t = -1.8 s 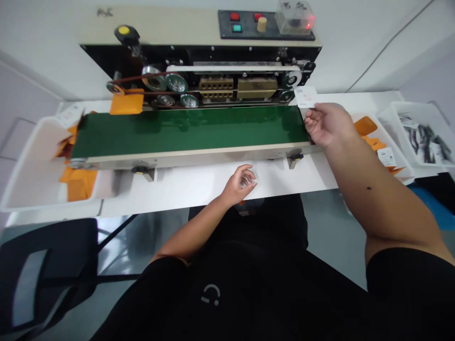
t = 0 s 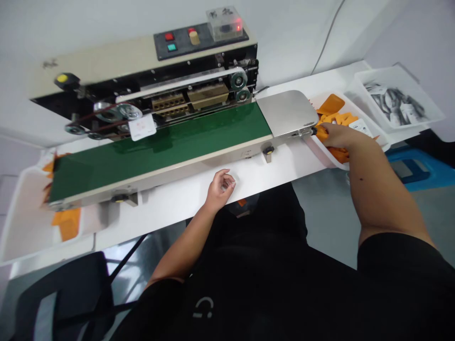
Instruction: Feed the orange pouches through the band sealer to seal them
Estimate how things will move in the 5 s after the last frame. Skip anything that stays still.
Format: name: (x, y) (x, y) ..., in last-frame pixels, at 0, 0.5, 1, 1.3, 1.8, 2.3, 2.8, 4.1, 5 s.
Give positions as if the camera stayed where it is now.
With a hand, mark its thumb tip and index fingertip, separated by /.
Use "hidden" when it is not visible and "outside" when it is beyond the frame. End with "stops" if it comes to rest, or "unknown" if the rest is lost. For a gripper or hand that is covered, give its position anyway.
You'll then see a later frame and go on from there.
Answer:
stack of orange pouches: (328, 133) (362, 105) (236, 181) (239, 176) (239, 175) (236, 178) (239, 175) (238, 178) (233, 177)
left hand: (235, 185)/(228, 171) (235, 185)/(230, 172) (240, 194)/(226, 175) (237, 184)/(240, 172) (232, 182)/(233, 172) (235, 183)/(230, 172) (239, 185)/(232, 170) (236, 183)/(230, 170) (236, 182)/(231, 172)
right hand: (321, 149)/(319, 137) (353, 118)/(369, 96) (246, 183)/(235, 181) (242, 179)/(235, 173) (246, 178)/(242, 168) (240, 179)/(240, 169) (242, 181)/(242, 167) (247, 177)/(245, 169) (251, 170)/(259, 160)

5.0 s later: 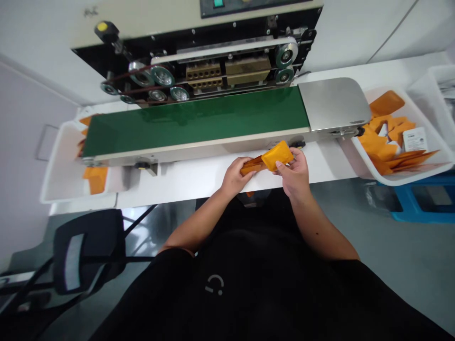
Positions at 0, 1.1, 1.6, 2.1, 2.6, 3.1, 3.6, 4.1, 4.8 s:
orange pouch: (277, 155) (310, 74) (282, 77) (93, 122) stops
right hand: (275, 162)/(286, 153) (313, 85)/(316, 81) (285, 82)/(289, 81) (280, 158)/(279, 153) (269, 170)/(271, 162) (260, 170)/(264, 170) (274, 164)/(277, 165) (273, 164)/(275, 159) (272, 164)/(272, 163)

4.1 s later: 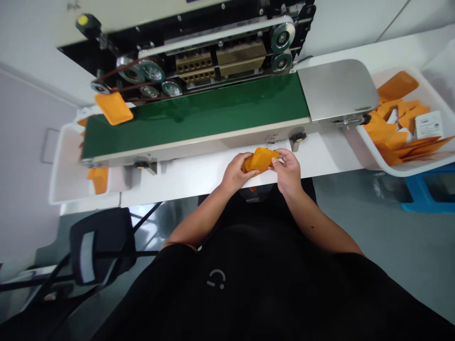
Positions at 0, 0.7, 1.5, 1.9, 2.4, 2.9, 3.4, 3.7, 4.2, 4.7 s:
stack of orange pouches: (248, 164) (250, 167) (255, 163) stops
orange pouch: (263, 158) (261, 160) (261, 154) (316, 58) (310, 59) (286, 59) (84, 117) stops
right hand: (272, 158)/(275, 153) (271, 158)/(272, 157) (270, 162)/(269, 154) (313, 83)/(315, 83) (311, 72)/(314, 76) (285, 70)/(287, 74) (256, 152)/(258, 150) (266, 163)/(271, 153) (261, 164)/(264, 161) (282, 151)/(287, 147)

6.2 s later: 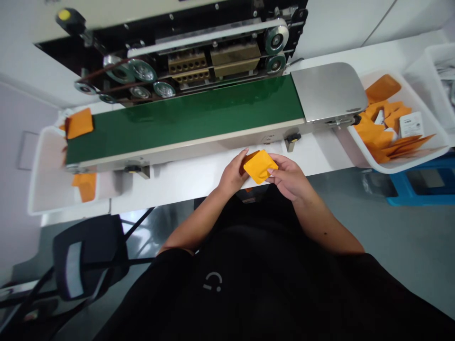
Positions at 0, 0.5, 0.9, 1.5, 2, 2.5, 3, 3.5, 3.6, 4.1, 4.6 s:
stack of orange pouches: (246, 166) (255, 163) (256, 162) (257, 162) (256, 162) (253, 161) (254, 160) (253, 164) (254, 165) stops
orange pouch: (260, 166) (284, 136) (310, 73) (283, 58) (132, 98) stops
orange pouch: hidden hidden hidden hidden hidden hidden hidden (273, 151) (274, 149) (314, 71) (298, 60)
right hand: (267, 169)/(265, 156) (278, 150)/(281, 144) (315, 87)/(306, 94) (288, 66)/(284, 73) (281, 126)/(281, 122) (265, 164)/(268, 155) (263, 164)/(264, 165) (278, 154)/(282, 141) (286, 147)/(285, 140) (326, 69)/(332, 78) (308, 73)/(312, 65)

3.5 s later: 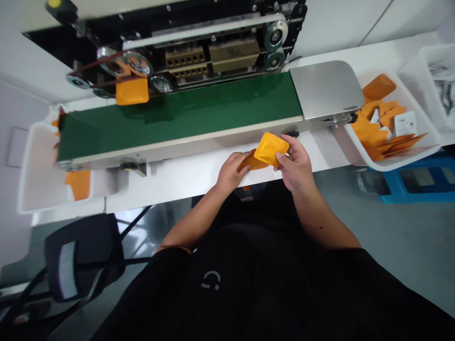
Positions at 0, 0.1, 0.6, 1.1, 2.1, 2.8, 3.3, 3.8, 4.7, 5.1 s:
orange pouch: (272, 149) (273, 146) (312, 64) (296, 54) (61, 121) stops
orange pouch: hidden hidden hidden hidden hidden (268, 152) (304, 77) (297, 60) (73, 128) (73, 128)
right hand: (276, 152)/(280, 139) (285, 144)/(284, 137) (325, 67)/(330, 76) (307, 72)/(310, 63) (264, 164)/(269, 153) (272, 155)/(277, 151) (318, 85)/(318, 89) (304, 67)/(305, 72) unknown

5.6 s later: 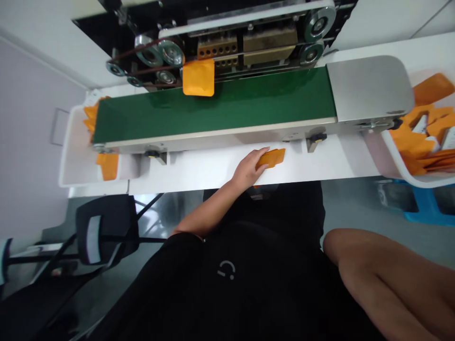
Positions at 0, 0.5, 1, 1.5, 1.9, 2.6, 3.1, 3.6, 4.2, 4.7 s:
stack of orange pouches: (271, 158) (271, 158) (269, 159) (262, 161) (264, 159) (269, 159) (269, 159) stops
orange pouch: hidden hidden hidden (282, 155) (286, 152) (305, 150) (352, 54) (341, 50) (294, 57) (294, 57)
left hand: (268, 164)/(268, 149) (268, 164)/(268, 148) (268, 164)/(265, 147) (272, 166)/(267, 151) (268, 162)/(266, 148) (265, 163)/(265, 148) (264, 162)/(265, 148) (264, 163)/(266, 148) (263, 163)/(265, 149) (264, 160)/(261, 154)

